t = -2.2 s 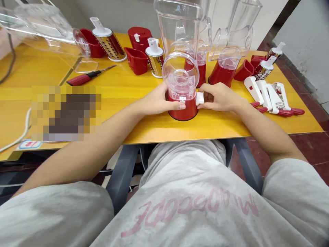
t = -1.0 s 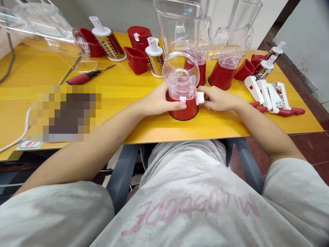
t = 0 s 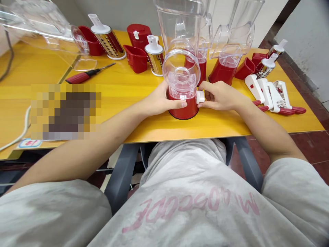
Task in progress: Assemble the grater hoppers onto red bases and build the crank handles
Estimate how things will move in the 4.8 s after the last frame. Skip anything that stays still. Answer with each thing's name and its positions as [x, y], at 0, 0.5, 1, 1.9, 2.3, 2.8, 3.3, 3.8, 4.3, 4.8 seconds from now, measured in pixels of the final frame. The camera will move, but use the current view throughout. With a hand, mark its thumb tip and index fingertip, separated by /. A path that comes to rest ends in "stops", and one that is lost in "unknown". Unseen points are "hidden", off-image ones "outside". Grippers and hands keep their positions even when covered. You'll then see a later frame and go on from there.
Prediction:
right hand: [195, 107]/[198, 95] [199, 93]/[194, 51] [163, 69]/[153, 16] [164, 78]/[155, 3] [158, 76]/[151, 1] [156, 76]/[154, 2] [157, 74]/[154, 1] [152, 74]/[155, 2] [164, 81]/outside [165, 80]/outside

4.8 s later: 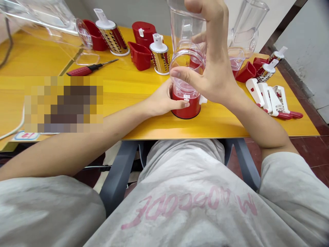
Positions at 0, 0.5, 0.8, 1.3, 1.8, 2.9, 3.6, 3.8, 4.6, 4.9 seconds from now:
grater with clear hopper and red base: [187, 64] [187, 64] [186, 64] [187, 64] [187, 64] [188, 65] [178, 62] [165, 43] [156, 37] [153, 35]
left hand: [195, 107]/[193, 82] [192, 106]/[191, 77] [193, 108]/[193, 81] [193, 108]/[193, 80] [192, 112]/[193, 77] [191, 110]/[190, 79] [178, 114]/[186, 82] [176, 96]/[172, 57] unknown
right hand: [171, 79]/[169, 1] [168, 77]/[168, 3] [171, 75]/[169, 0] [174, 72]/outside [172, 71]/outside [188, 78]/outside [199, 96]/[195, 86] [198, 94]/[195, 88] [193, 101]/[190, 99] [193, 101]/[191, 99]

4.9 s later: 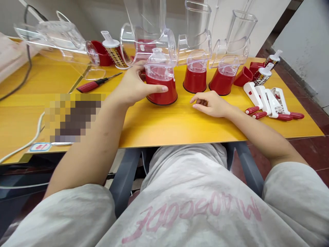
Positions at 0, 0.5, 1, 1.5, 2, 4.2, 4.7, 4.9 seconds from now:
grater with clear hopper and red base: [153, 49] [169, 51] [200, 68] [197, 66] [197, 63] [198, 49] stops
red base with white knob: [145, 49] [145, 49] [145, 49] [145, 49] [145, 49] hidden [143, 18] [156, 37]
left hand: [170, 92]/[164, 67] [178, 97]/[167, 63] [205, 109]/[197, 81] [204, 104]/[196, 78] [202, 108]/[198, 80] unknown
right hand: [193, 107]/[191, 105] [196, 96]/[195, 91] [197, 113]/[193, 84] [197, 110]/[196, 81] [222, 94]/[231, 85] [197, 105]/[197, 105] stops

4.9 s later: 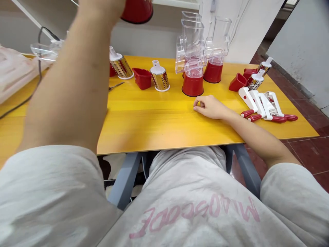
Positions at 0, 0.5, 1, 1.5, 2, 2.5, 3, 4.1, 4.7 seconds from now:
red base with white knob: [154, 50] [184, 90] [187, 105] [185, 109] stops
right hand: [194, 108]/[194, 108] [209, 83]/[195, 81] [188, 118]/[187, 91] [195, 115]/[200, 108] [193, 105]/[202, 112] [193, 100]/[201, 114] [194, 118]/[197, 110] [192, 114]/[197, 111] [194, 113]/[200, 108]

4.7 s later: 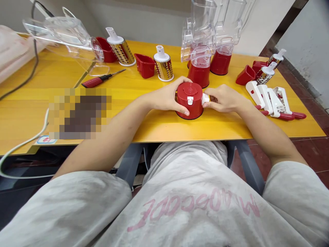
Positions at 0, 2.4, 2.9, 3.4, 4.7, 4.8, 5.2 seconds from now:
clear plastic grater hopper: [67, 38] hidden [214, 47] [196, 59] [186, 59] [186, 57] [183, 58]
right hand: [198, 106]/[204, 101] [232, 64]/[206, 73] [221, 70]/[208, 53] [196, 94]/[199, 54] unknown

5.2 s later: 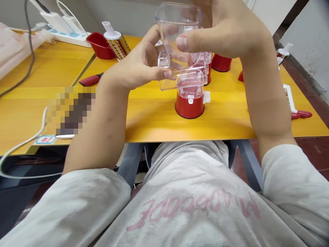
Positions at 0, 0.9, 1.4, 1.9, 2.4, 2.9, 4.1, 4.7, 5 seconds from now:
clear plastic grater hopper: [182, 54] [182, 53] [184, 57] [185, 55] [186, 58] stops
left hand: [173, 85]/[181, 34] [189, 117]/[196, 86] [190, 106]/[193, 82] [192, 103]/[194, 88] [196, 109]/[194, 84] stops
right hand: [185, 49]/outside [171, 41]/[150, 9] [176, 39]/[166, 4] [183, 31]/[168, 19] [175, 37]/[175, 10] [170, 34]/[178, 11] [169, 38]/[172, 1] [171, 35]/[175, 10] [168, 39]/[173, 11]

